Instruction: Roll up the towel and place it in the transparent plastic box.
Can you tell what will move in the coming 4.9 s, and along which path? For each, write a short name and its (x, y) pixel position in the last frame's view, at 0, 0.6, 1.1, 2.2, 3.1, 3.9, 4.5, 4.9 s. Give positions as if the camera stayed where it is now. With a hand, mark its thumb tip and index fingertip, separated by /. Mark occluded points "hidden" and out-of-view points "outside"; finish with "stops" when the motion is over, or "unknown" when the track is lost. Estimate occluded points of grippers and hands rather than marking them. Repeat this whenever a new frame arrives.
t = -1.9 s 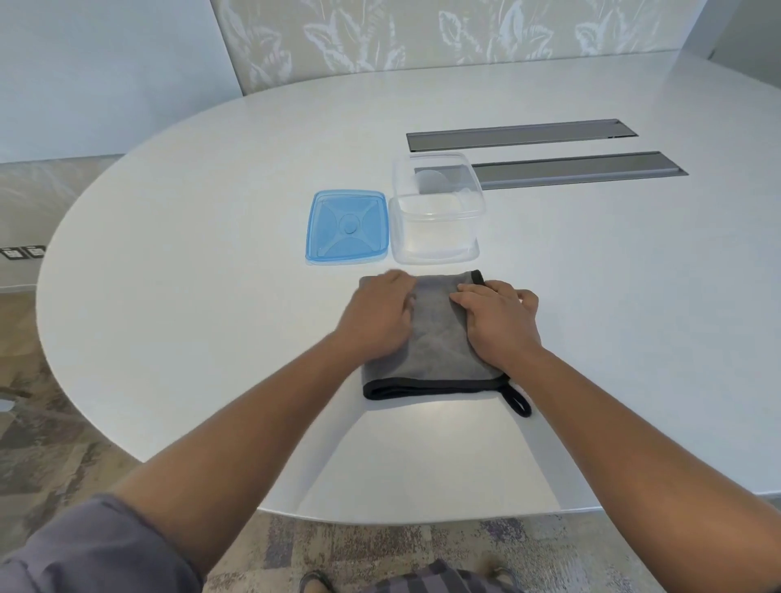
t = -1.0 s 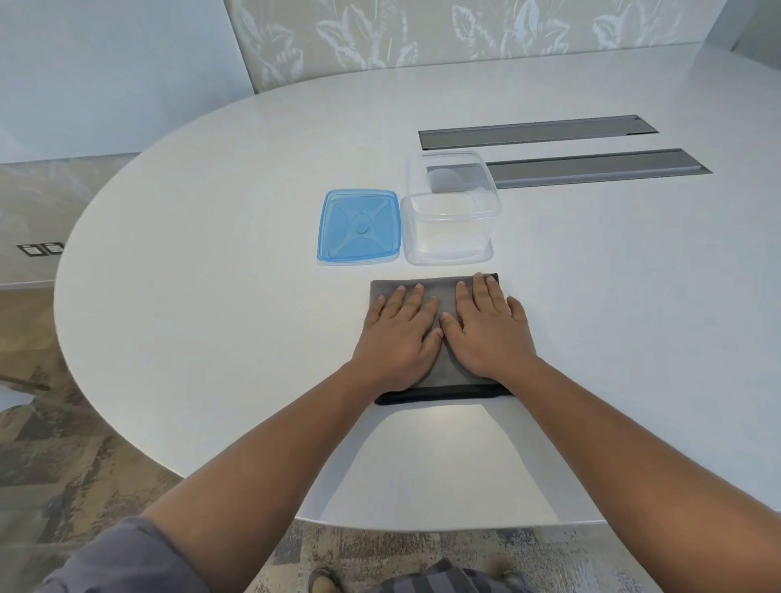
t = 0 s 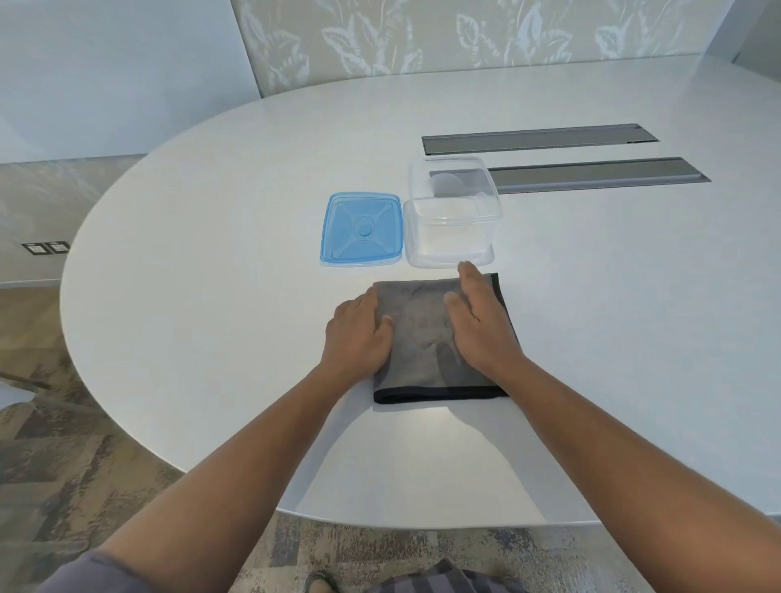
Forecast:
left hand: (382, 316)/(378, 302) (405, 319)/(378, 307) (399, 332)/(394, 312) (391, 342)/(413, 313) (381, 321)/(389, 314) (368, 330)/(379, 327) (401, 324)/(405, 319) (397, 330)/(394, 343)
right hand: (454, 296)/(463, 266) (437, 306)/(441, 275) (467, 319)/(485, 278) (470, 334)/(472, 292) (494, 316)/(490, 312) (508, 337)/(476, 324) (494, 340)/(482, 321) (496, 361)/(496, 345)

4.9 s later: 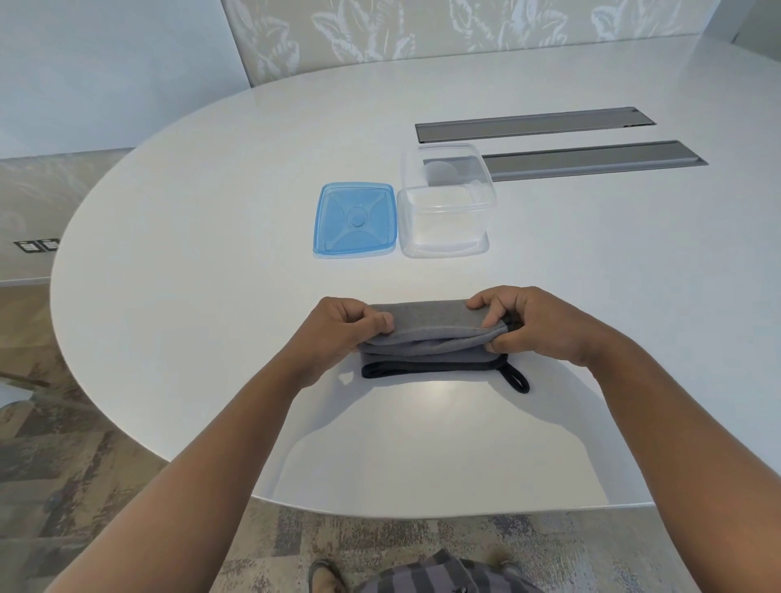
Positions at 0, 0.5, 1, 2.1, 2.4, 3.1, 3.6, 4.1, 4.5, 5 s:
gray towel with black trim: (436, 336) (435, 339) (435, 339) (435, 342) (434, 341) (430, 343) (429, 340) (429, 340) (425, 326) (428, 267)
left hand: (390, 321)/(388, 334) (399, 345)/(403, 302) (383, 305)/(363, 305) (379, 315)/(392, 293) (380, 318)/(381, 290) (421, 327)/(429, 300) (385, 309)/(381, 288) (411, 340)/(374, 326) (401, 337)/(382, 293) (421, 218)/(416, 211)
right hand: (491, 350)/(490, 334) (487, 374)/(485, 353) (473, 334)/(499, 337) (482, 381)/(478, 360) (457, 338)/(482, 358) (437, 333)/(448, 296) (449, 328)/(461, 293) (445, 333)/(457, 303) (440, 334)/(452, 287) (432, 286)/(425, 223)

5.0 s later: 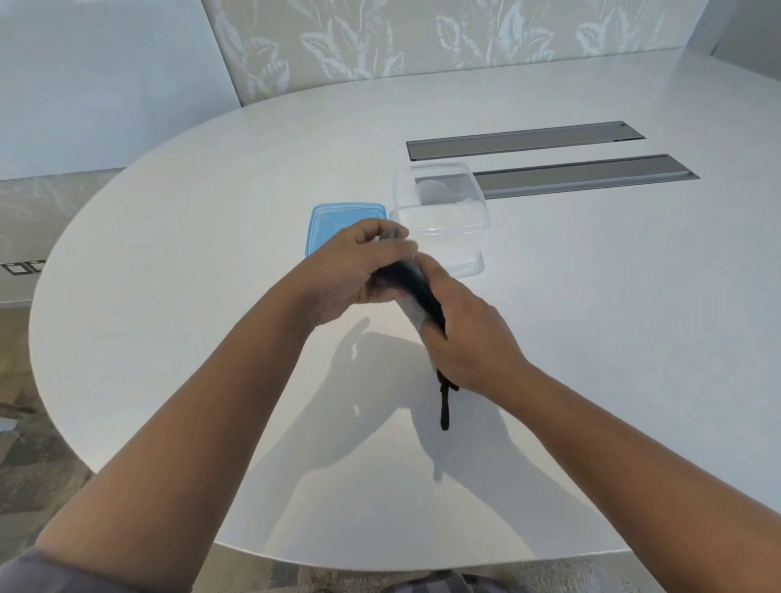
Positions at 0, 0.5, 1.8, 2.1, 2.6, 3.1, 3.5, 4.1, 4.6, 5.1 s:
gray towel with black trim: (422, 297) (434, 206) (432, 162) (439, 170) (441, 187) (447, 198) (441, 214) (440, 208) (444, 212) (432, 198)
left hand: (413, 247)/(409, 239) (425, 172)/(392, 179) (434, 155)/(417, 143) (435, 155)/(418, 133) (431, 181)/(423, 168) (443, 198)/(444, 171) (467, 206)/(456, 188) (469, 227)/(454, 197) (458, 205)/(448, 210) (386, 184)/(380, 193)
right hand: (427, 316)/(418, 252) (446, 213)/(442, 179) (441, 159)/(448, 161) (449, 162)/(460, 164) (445, 181)/(458, 183) (465, 196)/(459, 178) (474, 197)/(473, 160) (476, 205)/(476, 171) (470, 210)/(475, 175) (471, 211)/(477, 171)

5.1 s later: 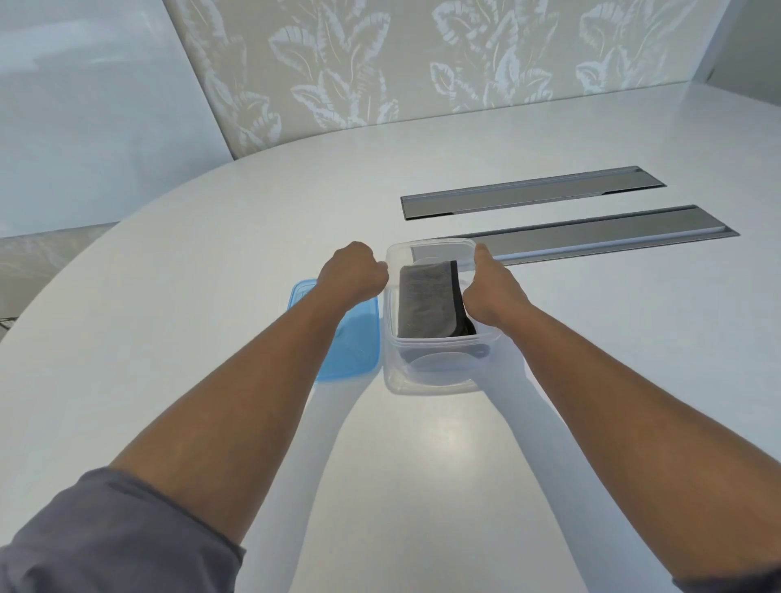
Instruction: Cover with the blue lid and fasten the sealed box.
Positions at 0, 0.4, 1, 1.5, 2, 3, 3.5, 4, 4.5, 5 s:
blue plastic lid: (342, 335) (325, 332) (302, 296) (313, 230) (401, 252) (410, 287) (406, 294) (404, 295) (411, 285) (412, 278)
left hand: (373, 266)/(365, 278) (389, 310)/(360, 313) (350, 275)/(338, 274) (346, 201)/(347, 193) (364, 243)/(374, 245) (375, 272)/(382, 272) (387, 271)/(386, 268) (402, 274)/(384, 249) (416, 267)/(409, 245) (418, 264)/(412, 246)
right hand: (475, 294)/(480, 245) (482, 292)/(481, 244) (477, 291)/(477, 246) (480, 286)/(472, 245) (451, 228)/(442, 241) (460, 277)/(449, 269) (458, 266)/(466, 257) (448, 273)/(459, 251) (431, 268)/(440, 238) (430, 264)/(444, 239)

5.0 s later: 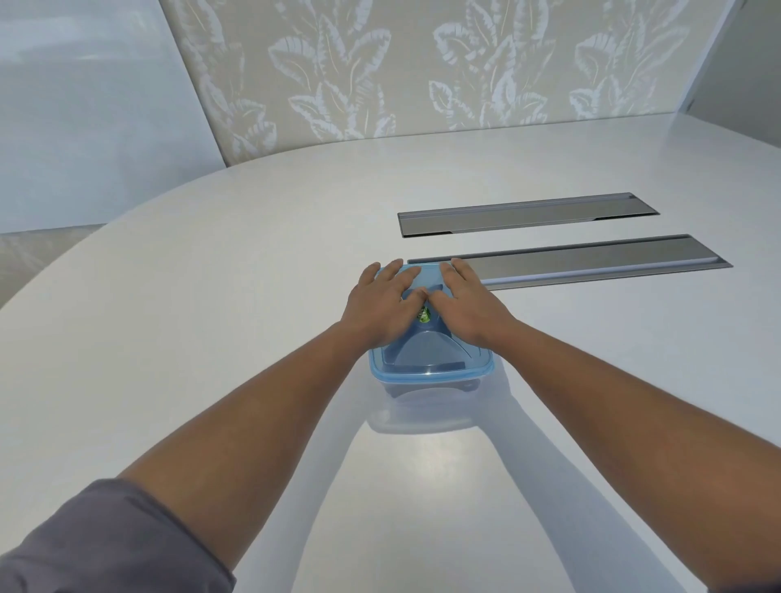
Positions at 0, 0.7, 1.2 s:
left hand: (419, 287)/(412, 267) (398, 302)/(392, 282) (407, 304)/(390, 298)
right hand: (431, 288)/(445, 262) (462, 302)/(460, 280) (452, 303)/(458, 275)

